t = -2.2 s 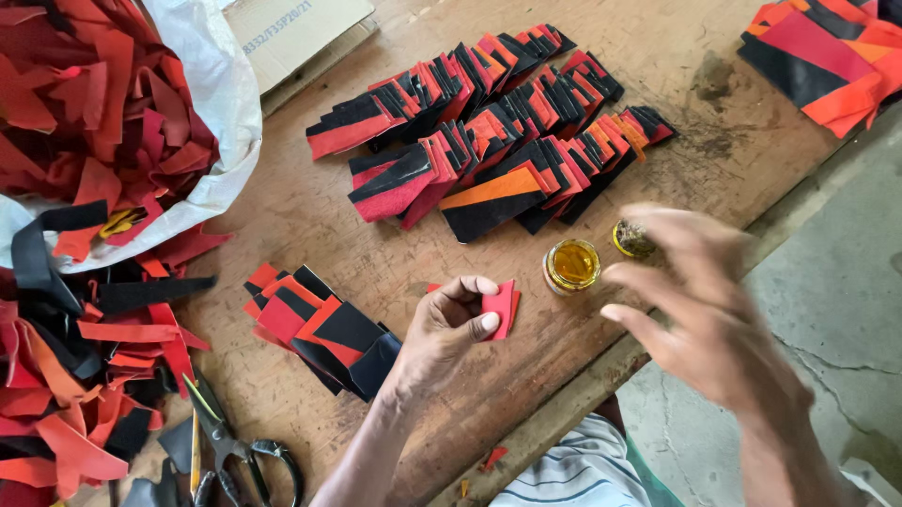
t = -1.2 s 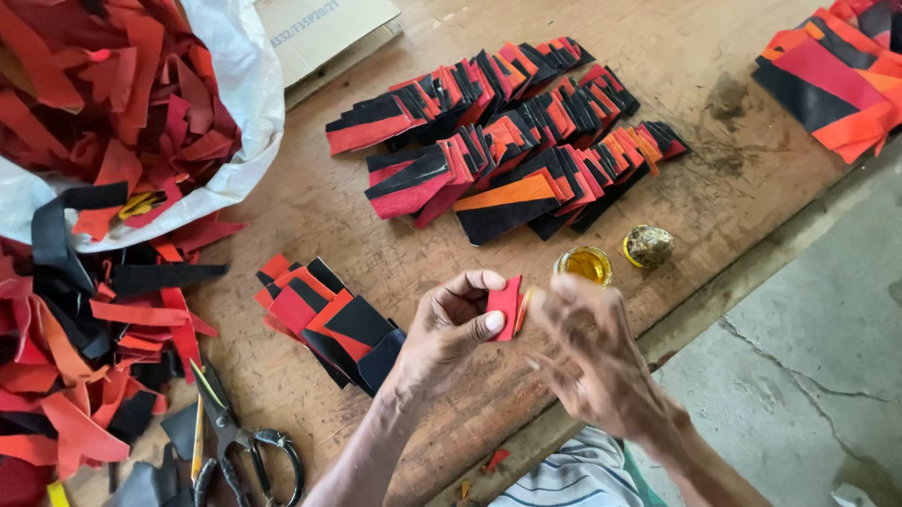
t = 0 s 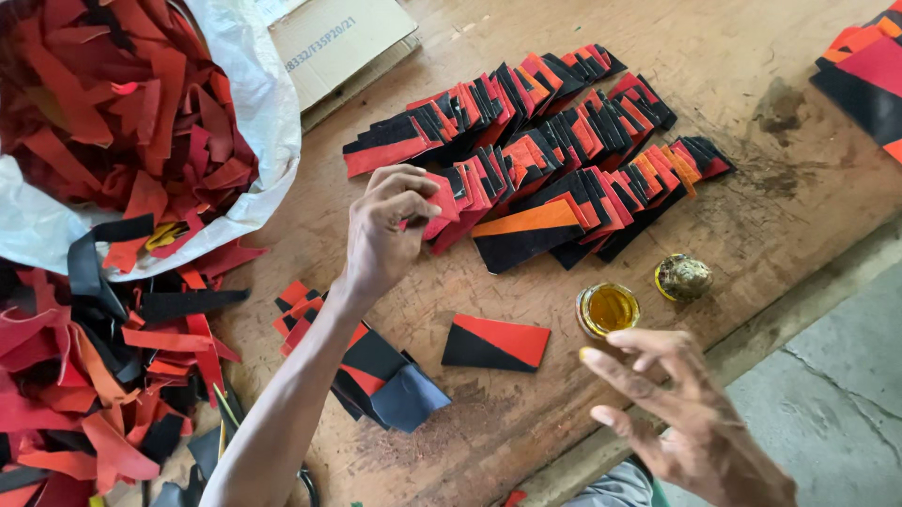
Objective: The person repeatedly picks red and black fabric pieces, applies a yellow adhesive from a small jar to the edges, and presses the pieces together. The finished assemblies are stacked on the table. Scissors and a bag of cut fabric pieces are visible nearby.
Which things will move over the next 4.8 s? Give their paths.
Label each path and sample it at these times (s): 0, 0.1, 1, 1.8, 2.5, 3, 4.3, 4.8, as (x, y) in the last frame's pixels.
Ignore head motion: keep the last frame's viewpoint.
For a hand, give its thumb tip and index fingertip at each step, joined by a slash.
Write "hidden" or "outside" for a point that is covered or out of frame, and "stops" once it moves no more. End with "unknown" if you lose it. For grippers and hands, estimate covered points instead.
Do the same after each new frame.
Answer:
orange-red and black fabric panel: (496, 344) (496, 344) (503, 362) (498, 423) (481, 415) (477, 408) (424, 210) (431, 202)
left hand: (428, 218)/(433, 211) (429, 210)/(435, 202) (511, 368)/(513, 330) (515, 375)/(526, 355) (494, 364)/(508, 343) (489, 360)/(500, 342) (455, 243)/(421, 205) (446, 240)/(430, 199)
right hand: (597, 416)/(588, 357) (612, 404)/(608, 341) (648, 399)/(692, 351) (536, 459)/(549, 377) (525, 458)/(521, 408) (532, 412)/(532, 385) (637, 374)/(685, 313) (635, 361)/(679, 295)

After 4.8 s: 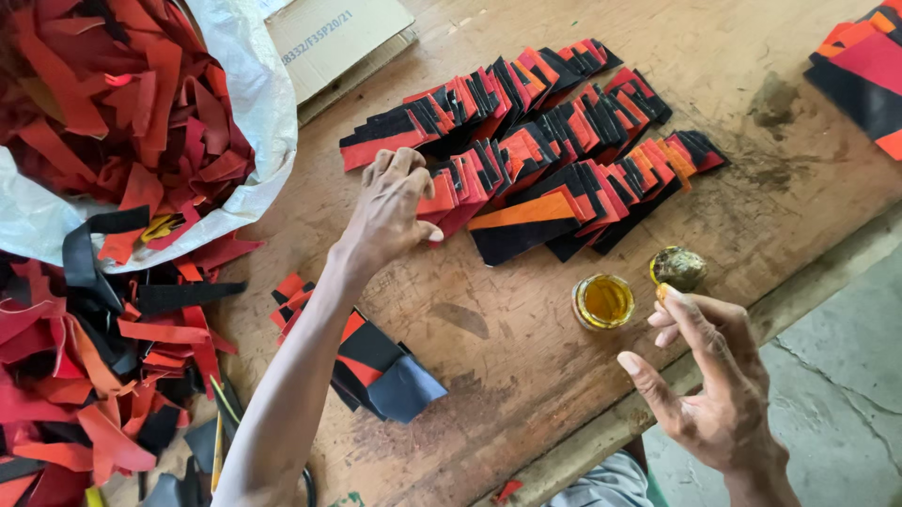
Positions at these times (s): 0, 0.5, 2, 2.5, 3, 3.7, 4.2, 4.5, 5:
black fabric piece: (406, 389) (404, 400) (509, 372) (497, 375) (498, 392) (482, 388) (475, 380) (486, 402) (482, 310)
left hand: (442, 234)/(427, 193) (384, 380)/(392, 351) (504, 380)/(505, 350) (513, 392)/(500, 357) (505, 406)/(503, 364) (487, 403)/(483, 358) (480, 394)/(476, 351) (490, 417)/(489, 371) (476, 317)/(476, 311)
right hand: (627, 354)/(671, 288) (454, 422)/(466, 336) (618, 368)/(615, 310) (614, 461)/(631, 391) (519, 452)/(529, 362) (513, 442)/(518, 386) (509, 466)/(494, 445) (513, 423)/(511, 362) (578, 469)/(570, 436)

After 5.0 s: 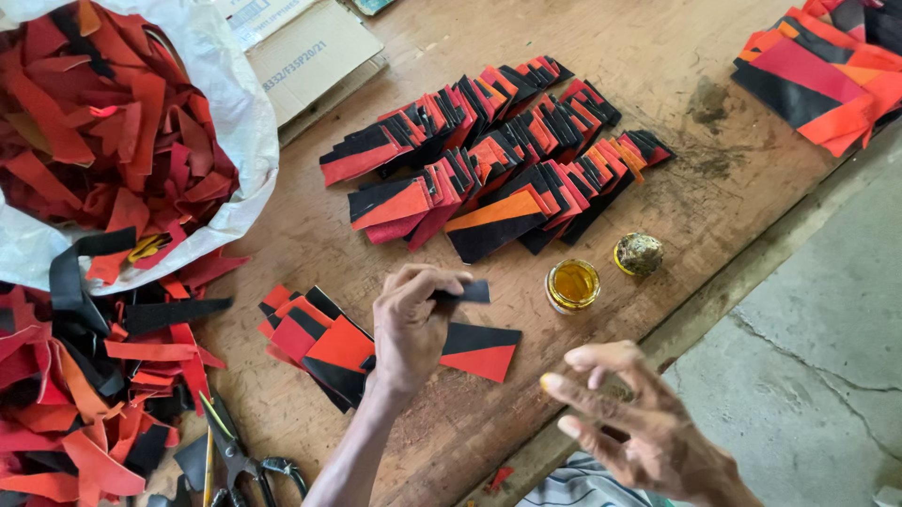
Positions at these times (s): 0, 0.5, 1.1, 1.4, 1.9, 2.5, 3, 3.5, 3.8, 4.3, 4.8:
black fabric piece: (462, 292) (505, 220) (515, 207) (503, 213) (503, 213) (503, 213) (503, 213) (503, 213) (503, 213) (503, 213) hidden
black and red tapered fabric panel: (476, 351) (476, 351) (476, 351) (476, 351) (489, 350) (473, 370) (465, 360) (463, 349) (467, 370) (453, 319) (509, 224)
left hand: (457, 298)/(456, 289) (514, 247)/(505, 238) (514, 244)/(514, 223) (495, 343)/(491, 308) (487, 356)/(494, 334) (484, 348)/(488, 351) (475, 340)/(484, 339) (475, 326)/(484, 326) (478, 345)/(488, 343) (441, 308)/(437, 306) (532, 259)/(501, 219)
right hand: (563, 421)/(551, 384) (598, 380)/(595, 332) (600, 339)/(596, 274) (574, 324)/(572, 282) (600, 344)/(603, 291) (520, 423)/(512, 337) (509, 420)/(489, 383) (507, 433)/(479, 409) (499, 372)/(490, 315) (556, 434)/(543, 389) (614, 386)/(612, 326)

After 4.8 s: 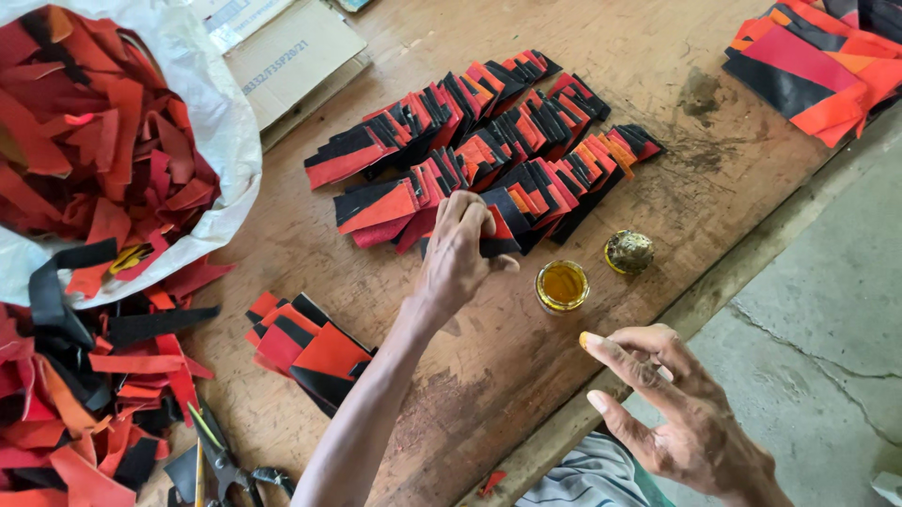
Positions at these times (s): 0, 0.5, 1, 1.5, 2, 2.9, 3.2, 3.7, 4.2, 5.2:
black and red tapered fabric panel: (493, 234) (498, 208) (435, 241) stops
small black fabric piece: (367, 388) (367, 388) (367, 388) (367, 388) (377, 399) (481, 346) (469, 343) (471, 350) (454, 340) (458, 310)
left hand: (518, 269)/(485, 229) (518, 256)/(497, 213) (368, 357)/(372, 330) (338, 399)/(348, 338) (357, 407)/(377, 379) (461, 342)/(469, 332) (476, 347)/(472, 337) (466, 349)/(472, 324) (457, 346)/(457, 311) (471, 328)/(460, 312)
right hand: (597, 398)/(593, 339) (598, 375)/(600, 313) (496, 410)/(484, 339) (460, 413)/(442, 347) (537, 397)/(527, 332) (585, 358)/(577, 307) (556, 412)/(558, 342) (507, 413)/(495, 342) (501, 409)/(472, 365) (529, 430)/(511, 401)

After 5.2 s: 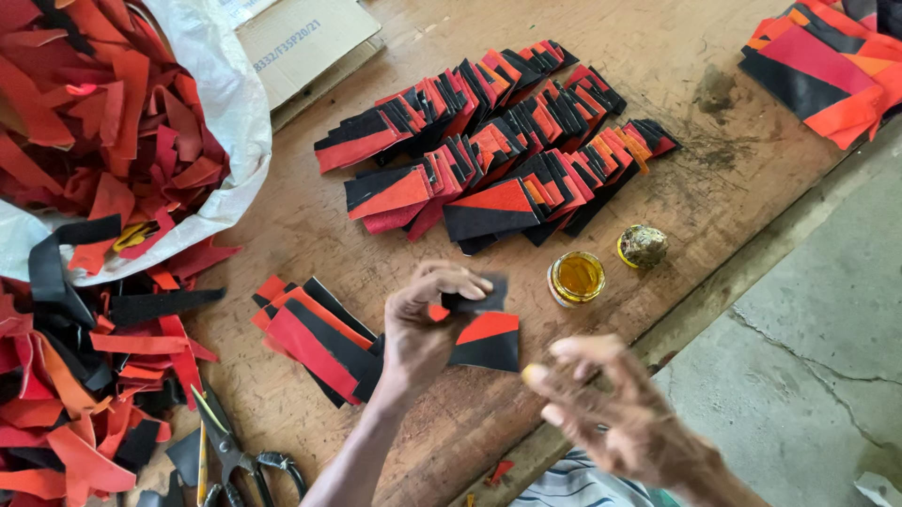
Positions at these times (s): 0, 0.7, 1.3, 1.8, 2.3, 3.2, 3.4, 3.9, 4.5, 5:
small black fabric piece: (476, 292) (506, 197) (496, 205) (496, 205) (496, 205) (496, 205) (496, 205) (496, 205) hidden hidden
wide orange and black fabric panel: (483, 341) (483, 341) (492, 337) (482, 360) (476, 361) (456, 353) (468, 370) (455, 313) (498, 220) (473, 220)
left hand: (489, 309)/(480, 293) (506, 227)/(507, 202) (484, 361)/(480, 313) (494, 348)/(495, 340) (484, 341)/(495, 335) (461, 331)/(473, 325) (474, 348)/(485, 344) (458, 307)/(450, 299) (516, 255)/(502, 213) (481, 283)/(480, 238)
right hand: (546, 413)/(533, 382) (606, 338)/(604, 270) (592, 326)/(580, 272) (578, 409)/(583, 333) (516, 424)/(512, 348) (504, 445)/(492, 405) (507, 401)/(501, 345) (560, 421)/(545, 389) (603, 379)/(601, 338) (605, 354)/(601, 294)

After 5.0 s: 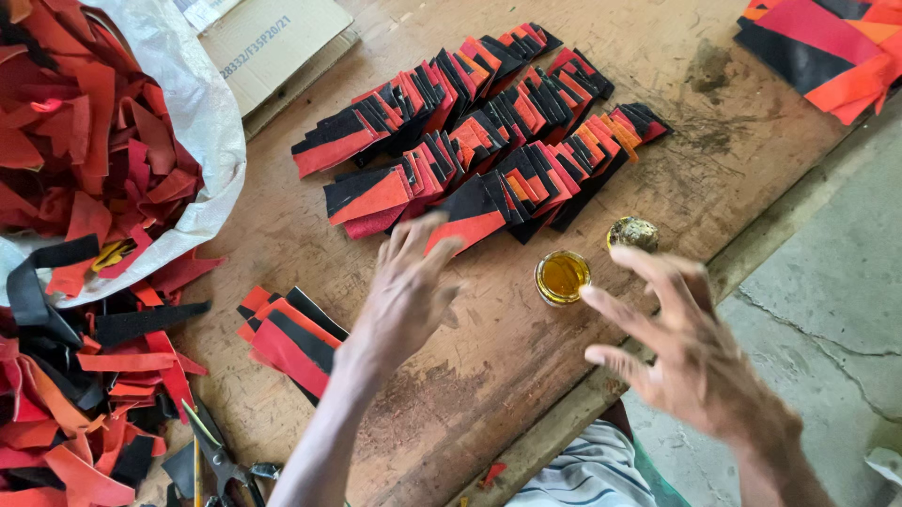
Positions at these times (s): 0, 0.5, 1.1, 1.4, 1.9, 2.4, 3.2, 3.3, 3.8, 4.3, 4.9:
small stack of red and black fabric panels: (296, 339) (296, 339) (302, 359) (301, 360) (274, 408) stops
narrow black fabric strip: (355, 385) (355, 385) (355, 388) (368, 374) (418, 370) (422, 369) (456, 376) (456, 377) (452, 368) (439, 364) (431, 346)
small glass jar of yellow adhesive: (562, 279) (562, 279) (562, 279) (554, 284) (537, 312) stops
left hand: (464, 289)/(461, 243) (341, 348)/(328, 287) (307, 353)/(260, 297) (313, 339)/(266, 291) (350, 355)/(277, 316) (415, 378)/(419, 352) (446, 382)/(448, 349) (444, 381)/(447, 347) (443, 374)/(441, 339) (428, 370)/(429, 337) (427, 355)/(413, 320)
right hand: (590, 362)/(586, 300) (584, 330)/(572, 281) (585, 350)/(632, 247) (538, 317)/(575, 220) (534, 360)/(556, 237) (565, 385)/(606, 298) (485, 432)/(467, 382) (487, 423)/(477, 377) (473, 420)/(455, 383) (473, 438)/(444, 416) (500, 475)/(464, 436)

